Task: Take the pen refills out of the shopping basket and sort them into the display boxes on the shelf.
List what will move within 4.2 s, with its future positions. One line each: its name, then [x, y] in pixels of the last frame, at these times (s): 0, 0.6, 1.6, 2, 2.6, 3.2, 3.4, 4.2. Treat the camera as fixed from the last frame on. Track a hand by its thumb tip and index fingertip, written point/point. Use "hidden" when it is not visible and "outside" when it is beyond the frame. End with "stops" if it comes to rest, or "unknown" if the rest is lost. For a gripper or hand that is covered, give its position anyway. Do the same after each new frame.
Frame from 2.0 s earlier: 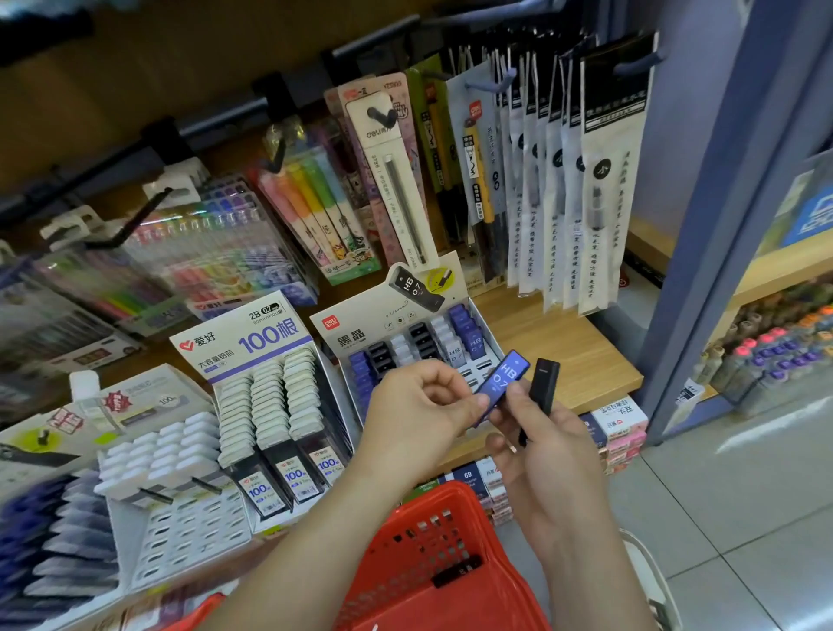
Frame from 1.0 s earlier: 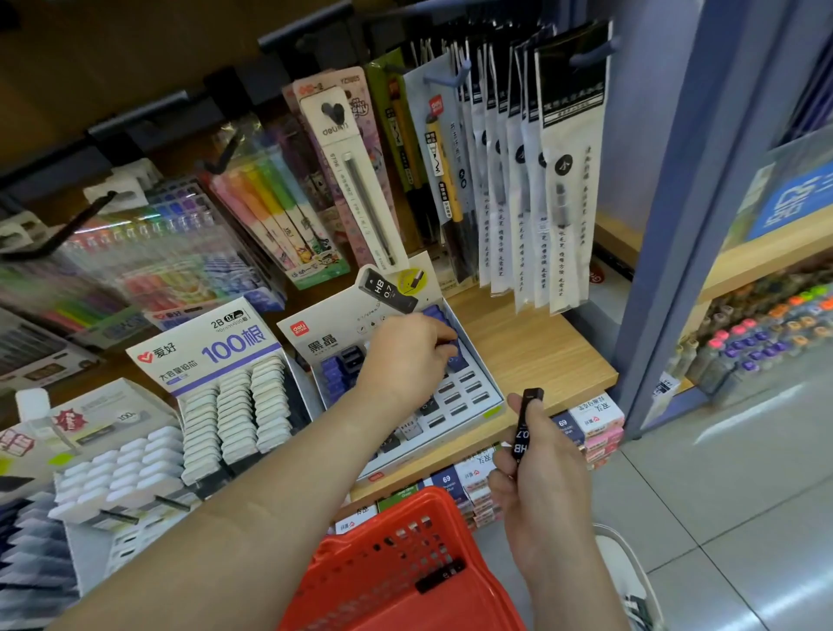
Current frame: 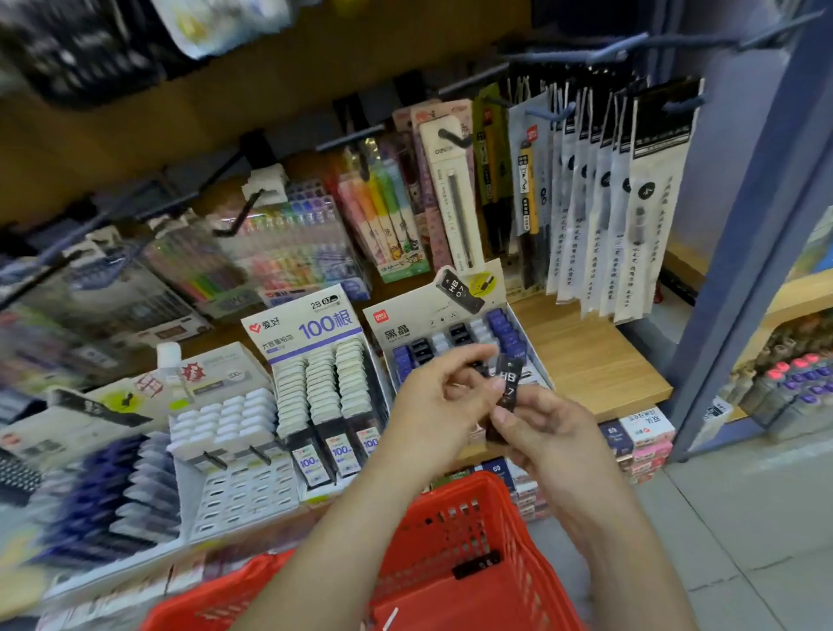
black HB pencil lead case: [505, 394] [446, 398] [491, 401] stops
black HB pencil lead case: [476, 563] [476, 563] [476, 563] [476, 563] [476, 563] outside outside [445, 605]
left hand: [500, 383]/[506, 355] [429, 386]/[433, 373] [494, 375]/[495, 376] [267, 559]/[282, 545] outside/[304, 628] outside outside outside
right hand: [486, 410]/[481, 388] [533, 442]/[521, 430] [508, 444]/[529, 399] [392, 532]/[375, 533] [483, 615]/[475, 555] outside outside outside

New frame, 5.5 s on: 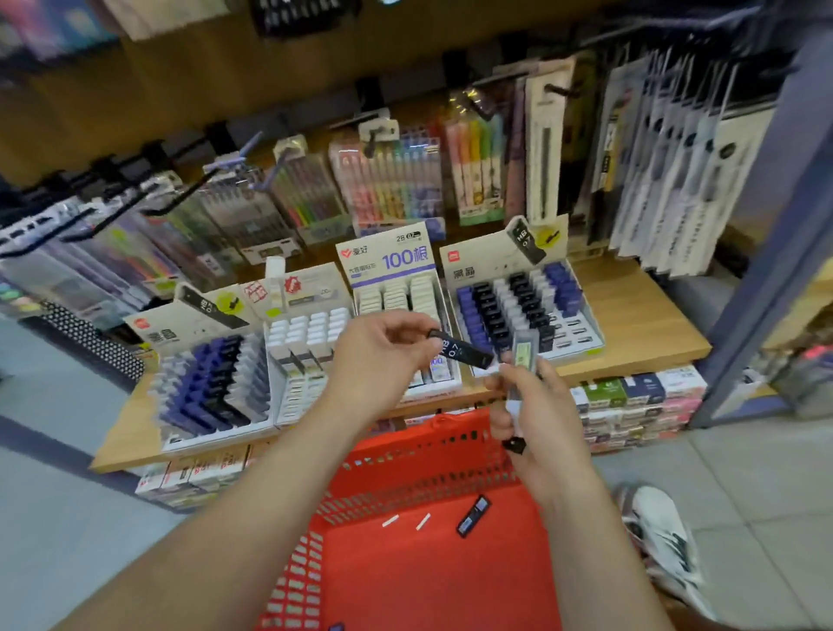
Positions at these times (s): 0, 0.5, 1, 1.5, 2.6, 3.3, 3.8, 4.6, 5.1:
black HB pencil lead case: [459, 349] [551, 291] [566, 329] hidden [566, 332] stops
black HB pencil lead case: [515, 436] [595, 413] [595, 421] [600, 403] [587, 316] [589, 331] stops
clear lead case with white cap: [521, 375] [628, 373] [626, 392] [645, 386] [625, 387] [611, 385] [583, 358] [281, 347] [308, 364]
left hand: [437, 343]/[440, 333] [550, 277]/[548, 268] [571, 313]/[571, 306] [590, 320]/[589, 328] [585, 298]/[589, 287] [597, 311]/[595, 308] [561, 374]/[574, 363] [244, 326]/[247, 309] [290, 356]/[296, 348]
right hand: [497, 369]/[497, 362] [619, 347]/[611, 339] [618, 361]/[607, 349] [646, 351]/[627, 335] [623, 367]/[614, 347] [618, 368]/[631, 366] [574, 352]/[583, 338] [363, 403]/[350, 403] [351, 438]/[331, 409]

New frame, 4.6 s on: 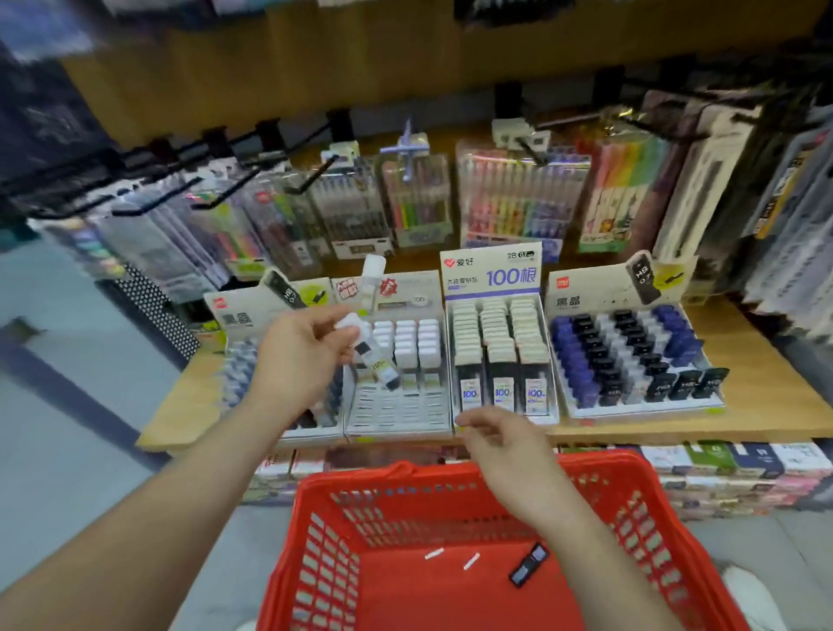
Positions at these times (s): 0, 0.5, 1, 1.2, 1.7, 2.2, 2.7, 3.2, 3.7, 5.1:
black HB pencil lead case: [528, 565] [528, 565] [528, 565] [528, 565] [521, 574] [529, 601] [479, 630] [470, 521] [444, 421] [343, 428]
clear lead case with white cap: [370, 351] [382, 372] [368, 366] [366, 370] [363, 363] stops
pale gray pencil lead case: hidden hidden hidden hidden outside outside outside [450, 558] [399, 474] [212, 399]
blue pencil lead case: hidden hidden outside outside outside [399, 625] [439, 600] [438, 601] [419, 516] [188, 433]
left hand: [350, 326]/[351, 307] [376, 363]/[381, 355] [370, 360]/[375, 357] [369, 363]/[376, 351] outside outside [457, 607]/[447, 592] [422, 528]/[425, 504] [394, 494]/[383, 481] [211, 391]/[214, 382]
right hand: [466, 430]/[451, 427] [434, 464]/[410, 427] [438, 467]/[411, 428] [444, 466]/[412, 426] [535, 603]/[512, 571] [536, 603]/[526, 581] [452, 611]/[437, 624] [434, 540]/[426, 543] [381, 454]/[396, 461] [283, 439]/[287, 445]

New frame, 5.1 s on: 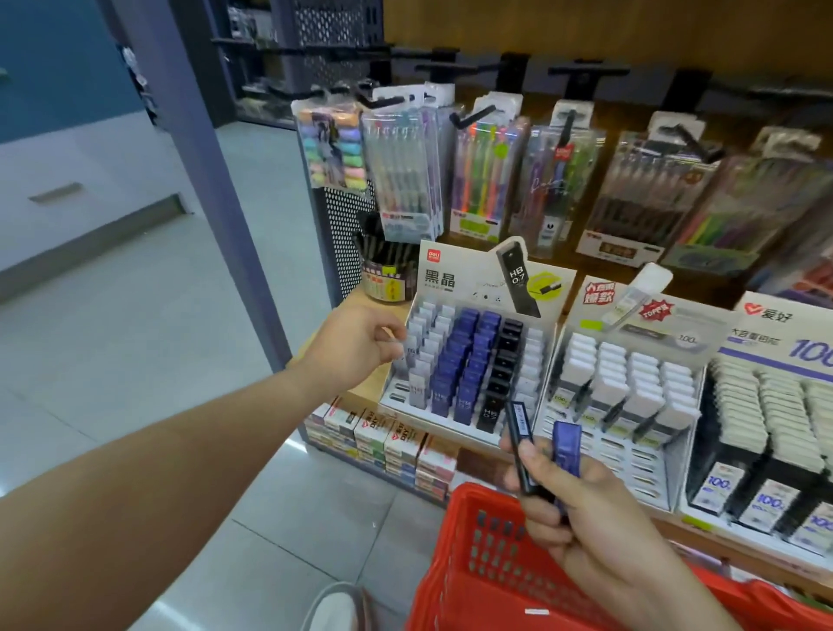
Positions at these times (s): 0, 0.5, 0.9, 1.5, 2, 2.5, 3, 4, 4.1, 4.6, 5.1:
black HB pencil lead case: [525, 448] [528, 434] [551, 444] [583, 464] [529, 438] [569, 424] outside outside outside outside outside
pale gray pencil lead case: [400, 358] [407, 359] [408, 354] [411, 346] [408, 343] [521, 419] outside outside outside outside outside
blue pencil lead case: [566, 458] [588, 459] [691, 465] [656, 456] [595, 450] [735, 501] hidden outside outside outside hidden
left hand: [399, 348]/[404, 340] [404, 347]/[412, 348] [508, 363]/[523, 359] [390, 339]/[402, 335] [406, 333]/[406, 335] [527, 403]/[550, 390] outside outside outside outside outside
right hand: [514, 454]/[494, 454] [517, 458]/[518, 440] [542, 453]/[570, 466] [554, 427]/[537, 444] [511, 439]/[498, 430] [550, 427]/[521, 410] outside outside outside outside outside

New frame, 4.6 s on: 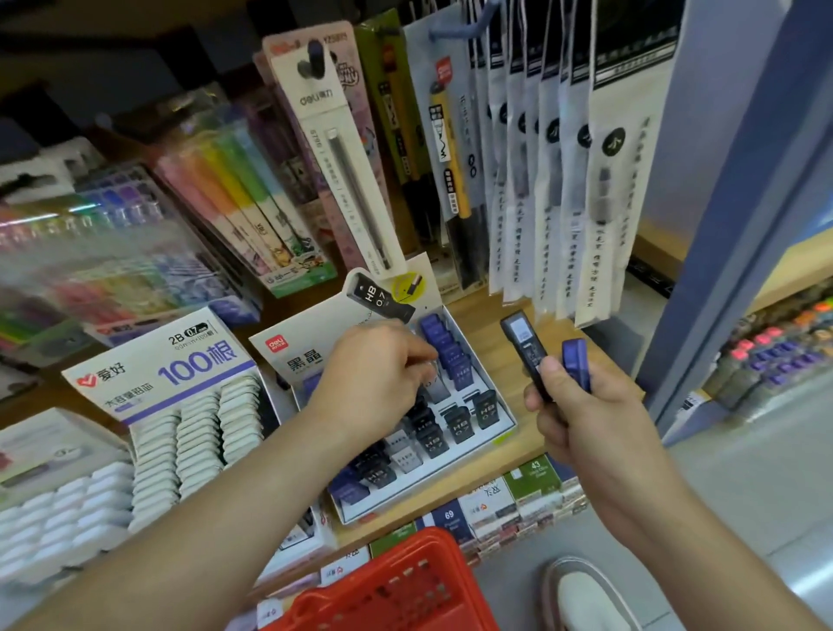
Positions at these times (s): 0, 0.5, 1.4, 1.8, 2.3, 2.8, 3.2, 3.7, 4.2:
black HB pencil lead case: [528, 354] [507, 359] [445, 393] [450, 399] stops
blue pencil lead case: [575, 367] [566, 375] [555, 395] [550, 401] [542, 405] [543, 383] [531, 399] [463, 350] [463, 379]
left hand: [436, 359]/[441, 348] [454, 333]/[472, 314] [450, 377]/[460, 352] [469, 368]/[442, 376] [470, 377]/[442, 384] [466, 386]/[454, 390] [520, 397]/[556, 343] [448, 314]/[452, 319] [483, 349]/[463, 357]
right hand: [541, 355]/[538, 395] [525, 367]/[534, 403] [548, 370]/[511, 370] [541, 370]/[508, 375] [534, 390]/[517, 373] [525, 391]/[536, 357] [529, 376]/[498, 355] [537, 367]/[547, 388] [492, 408]/[482, 377]

